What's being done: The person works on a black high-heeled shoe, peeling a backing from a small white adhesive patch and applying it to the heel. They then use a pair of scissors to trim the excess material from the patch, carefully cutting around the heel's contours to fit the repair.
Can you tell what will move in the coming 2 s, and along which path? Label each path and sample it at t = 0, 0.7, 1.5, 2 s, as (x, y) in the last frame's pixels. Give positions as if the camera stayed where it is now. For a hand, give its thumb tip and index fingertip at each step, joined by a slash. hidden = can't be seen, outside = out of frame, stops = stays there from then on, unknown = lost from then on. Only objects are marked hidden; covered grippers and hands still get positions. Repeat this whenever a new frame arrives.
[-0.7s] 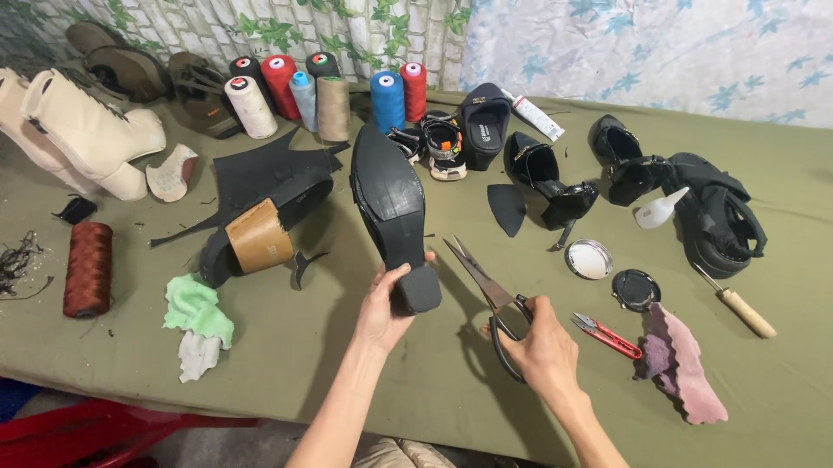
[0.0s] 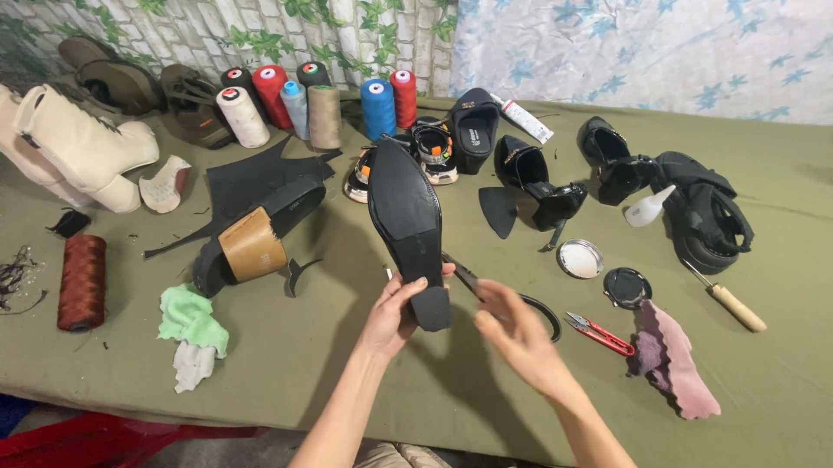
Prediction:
black high-heeled shoe with block heel: (409, 231) (431, 243) (424, 255) (427, 261)
left hand: (427, 282)/(441, 262) (445, 313)/(437, 277) (444, 319)/(444, 287) (446, 321)/(443, 285)
right hand: (479, 317)/(478, 288) (444, 326)/(453, 287) (444, 327)/(446, 297) (452, 306)/(435, 307)

